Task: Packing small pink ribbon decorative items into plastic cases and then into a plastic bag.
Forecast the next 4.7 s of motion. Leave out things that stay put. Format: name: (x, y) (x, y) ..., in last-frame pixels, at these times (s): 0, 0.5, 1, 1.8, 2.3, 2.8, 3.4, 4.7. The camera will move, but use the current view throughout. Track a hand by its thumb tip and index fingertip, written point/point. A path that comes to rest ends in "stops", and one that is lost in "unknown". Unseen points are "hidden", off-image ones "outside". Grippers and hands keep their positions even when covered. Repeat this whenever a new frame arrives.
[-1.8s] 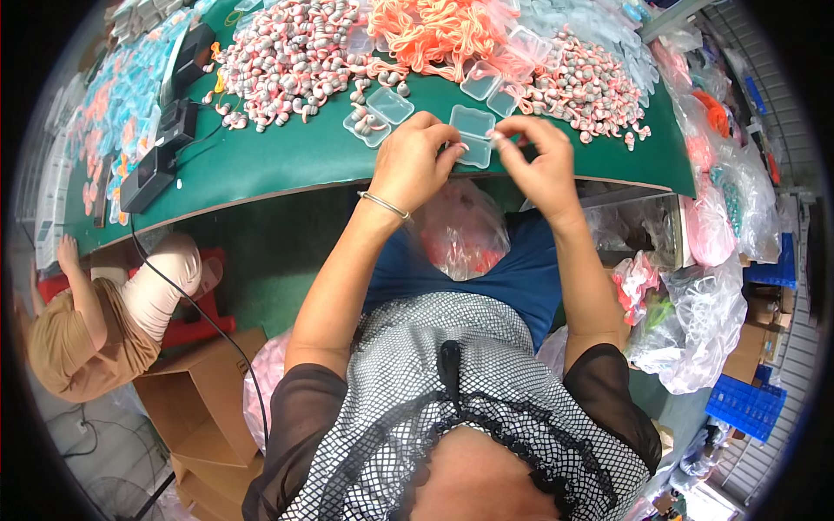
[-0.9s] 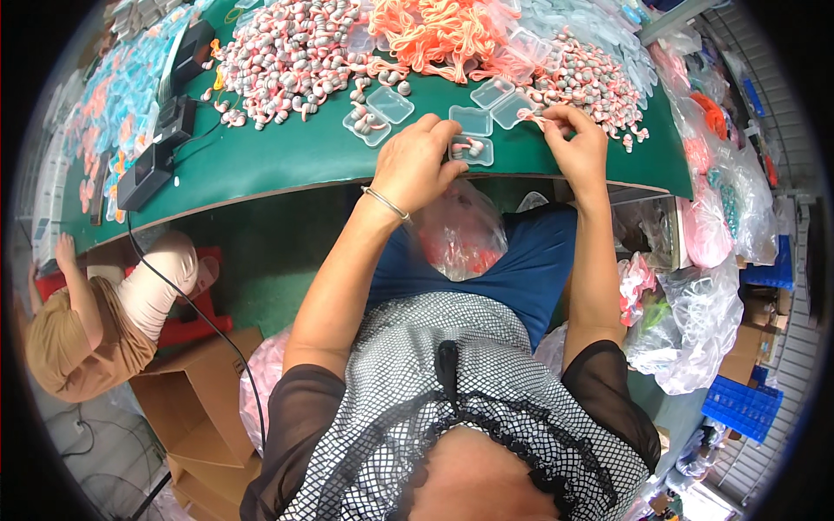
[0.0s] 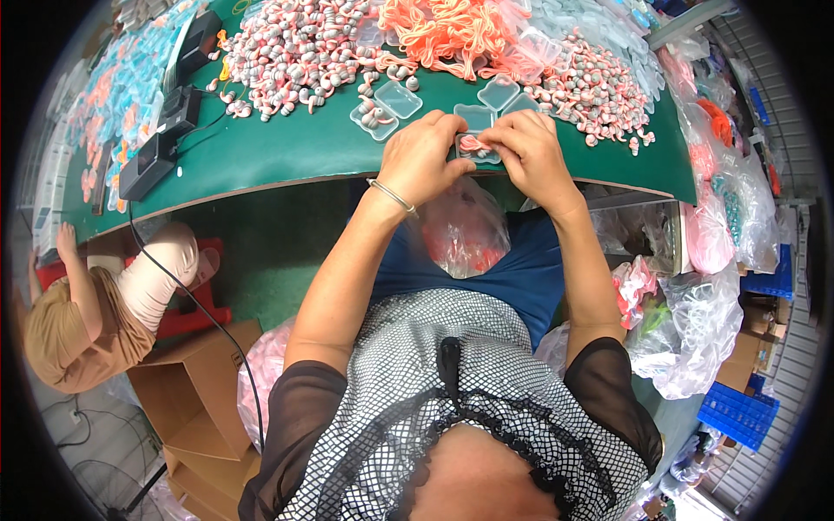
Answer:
clear hinged plastic case: (477, 134) (476, 133) (482, 146) (486, 152) (481, 161) hidden hidden hidden
clear hinged plastic case: (508, 100) (508, 100) (508, 100) (508, 100) (508, 100) (508, 100) (497, 107) (473, 115)
left hand: (466, 165)/(460, 130) (467, 164)/(461, 130) (471, 158)/(472, 126) (485, 167)/(470, 148) (482, 177)/(468, 162) (464, 224)/(463, 211) (379, 137)/(368, 115) (435, 141)/(427, 137)
right hand: (495, 141)/(487, 135) (497, 113)/(487, 100) (492, 159)/(489, 135) (488, 164)/(486, 139) (505, 154)/(499, 129) (510, 136)/(506, 120) (499, 133)/(496, 124) (514, 94)/(517, 87)

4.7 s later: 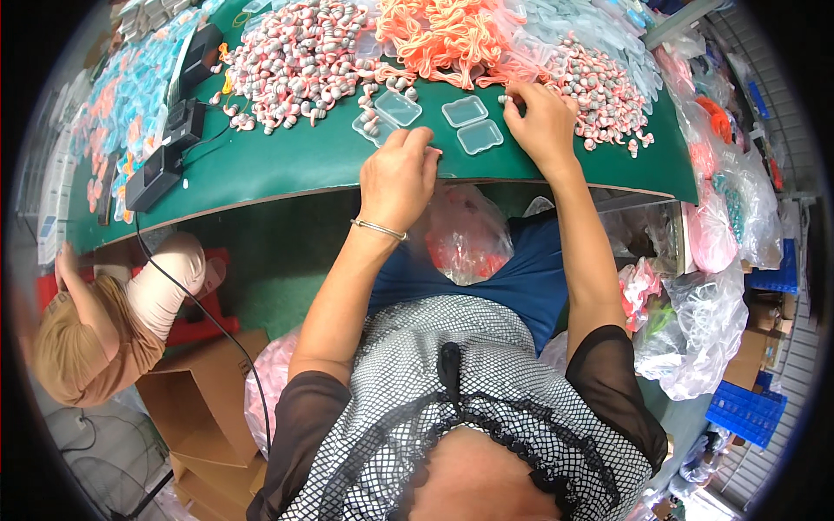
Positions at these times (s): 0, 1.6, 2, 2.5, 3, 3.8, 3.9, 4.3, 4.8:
clear hinged plastic case: (472, 124) (470, 137) (476, 138) (479, 151) (478, 149) (482, 149) (484, 152) (479, 153) (476, 144)
small pink and grey piece: (437, 152) (463, 156) (464, 154) (464, 156) (465, 157) hidden hidden hidden (465, 158)
small pink and grey piece: (504, 99) (481, 159) (484, 157) (484, 160) (482, 159) hidden hidden hidden (479, 157)
left hand: (435, 151)/(427, 147) (472, 168)/(459, 131) (475, 171)/(462, 137) (472, 171)/(462, 131) (469, 166)/(457, 144) (472, 158)/(466, 136) (475, 161)/(468, 141) (474, 167)/(466, 143) (470, 168)/(462, 124)
right hand: (511, 101)/(514, 94) (485, 149)/(479, 140) (496, 117)/(483, 104) (499, 159)/(491, 138) (491, 165)/(489, 128) (489, 160)/(486, 133) (489, 162)/(486, 139) (487, 165)/(480, 140) (490, 151)/(484, 140)

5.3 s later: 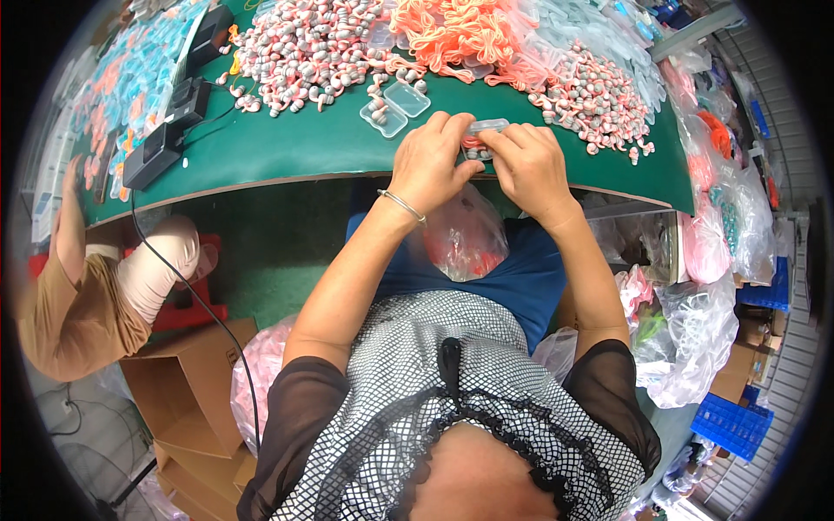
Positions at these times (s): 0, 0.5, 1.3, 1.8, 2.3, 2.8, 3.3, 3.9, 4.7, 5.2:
clear hinged plastic case: (483, 138) (481, 137) (482, 150) (486, 136) (482, 136) (489, 158) (486, 218) hidden hidden hidden
clear hinged plastic case: hidden hidden hidden hidden hidden hidden hidden (530, 105) (487, 111) (491, 119)
left hand: (475, 164)/(468, 118) (470, 163)/(468, 115) (477, 157)/(469, 141) (476, 153)/(463, 124) (469, 152)/(457, 121) (480, 164)/(473, 150) (480, 228)/(469, 217) (451, 216)/(458, 203) (373, 124)/(368, 105) (371, 112)/(362, 103)
right hand: (491, 149)/(482, 138) (484, 154)/(475, 143) (481, 164)/(481, 142) (486, 156)/(494, 111) (483, 155)/(489, 112) (491, 167)/(489, 148) (538, 65)/(548, 40) (533, 118)/(539, 102) (488, 135)/(490, 123) (497, 144)/(498, 136)

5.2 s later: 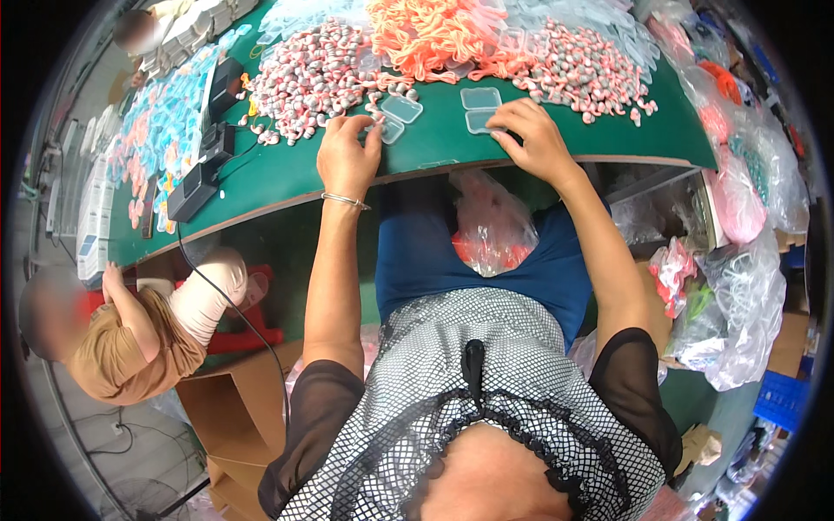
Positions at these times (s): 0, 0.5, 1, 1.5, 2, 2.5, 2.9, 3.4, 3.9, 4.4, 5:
bundled pink cord: hidden hidden hidden hidden hidden hidden hidden hidden (486, 83) (494, 104) (491, 127)
small pink and grey piece: hidden hidden (437, 126) (485, 124) (482, 126) (484, 128) (485, 128) (484, 129) (485, 131) (484, 130) hidden
small pink and grey piece: hidden hidden hidden hidden hidden (518, 88) (501, 123) stops
left hand: (376, 127)/(368, 121) (386, 129)/(378, 126) (430, 129)/(429, 120) (482, 127)/(482, 118) (482, 140)/(474, 112) (485, 143)/(478, 116) stops
right hand: (496, 133)/(495, 126) (505, 129)/(503, 119) (525, 88)/(518, 78) (525, 85)/(519, 80) (526, 86)/(519, 83) (521, 86)/(518, 76) (502, 115)/(502, 108) (500, 104)/(500, 91) (494, 80)/(490, 71) (504, 104)/(502, 96) (502, 123)/(496, 116)

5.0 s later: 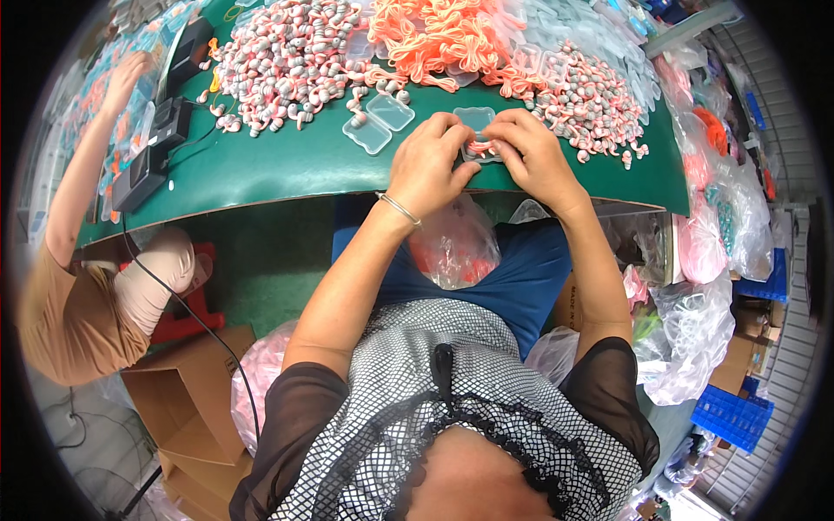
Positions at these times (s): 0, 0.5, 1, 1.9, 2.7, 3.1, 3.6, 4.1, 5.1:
clear hinged plastic case: (379, 124) (379, 124) (379, 124) (379, 124) (379, 124) (379, 124) (379, 124) (380, 122) (471, 144)
left hand: (472, 168)/(470, 138) (472, 165)/(472, 133) (474, 161)/(470, 122) (467, 200)/(472, 180) (410, 192)/(407, 191) (414, 191)/(411, 183) (444, 235)/(451, 221) (348, 130)/(345, 113) (461, 155)/(459, 141)
right hand: (495, 145)/(490, 137) (499, 111)/(492, 97) (496, 162)/(498, 132) (460, 225)/(464, 221) (513, 195)/(509, 193) (508, 191)/(506, 187) (505, 234)/(502, 225) (381, 160)/(387, 131) (512, 149)/(515, 136)

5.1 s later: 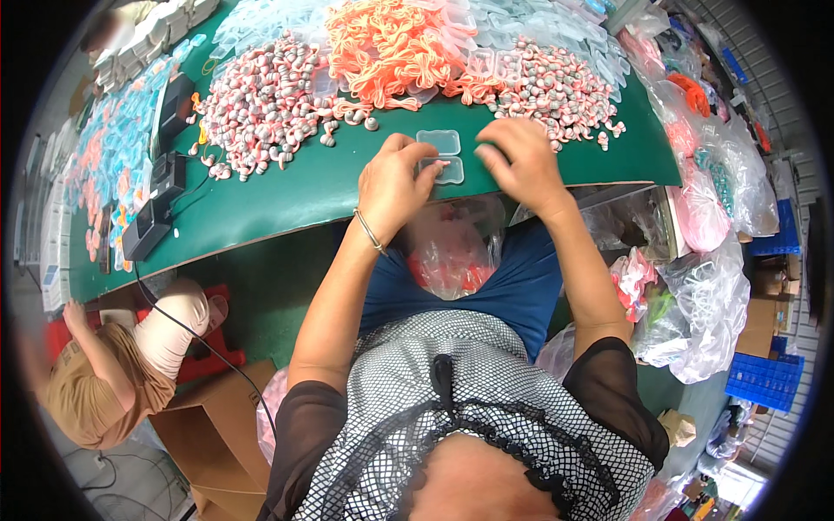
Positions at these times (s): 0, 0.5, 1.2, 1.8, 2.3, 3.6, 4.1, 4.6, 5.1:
bundled pink cord: hidden hidden hidden (427, 113) (438, 163) (443, 161) (442, 166) (439, 166) (435, 165)
small pink and grey piece: hidden (499, 131) (450, 169) (451, 169) (451, 173) (451, 172) hidden hidden hidden
left hand: (437, 168)/(433, 155) (443, 166)/(437, 160) (438, 172)/(435, 152) (444, 188)/(436, 156) (442, 186)/(430, 145) (442, 185)/(433, 152) (441, 181)/(433, 146) (447, 174)/(438, 163) (441, 176)/(432, 157)
right hand: (483, 153)/(485, 141) (507, 131)/(507, 124) (457, 144)/(452, 134) (440, 115)/(441, 109) (459, 160)/(453, 153) (462, 138)/(457, 124) (464, 182)/(455, 160) (453, 178)/(452, 158) (508, 78)/(504, 65)

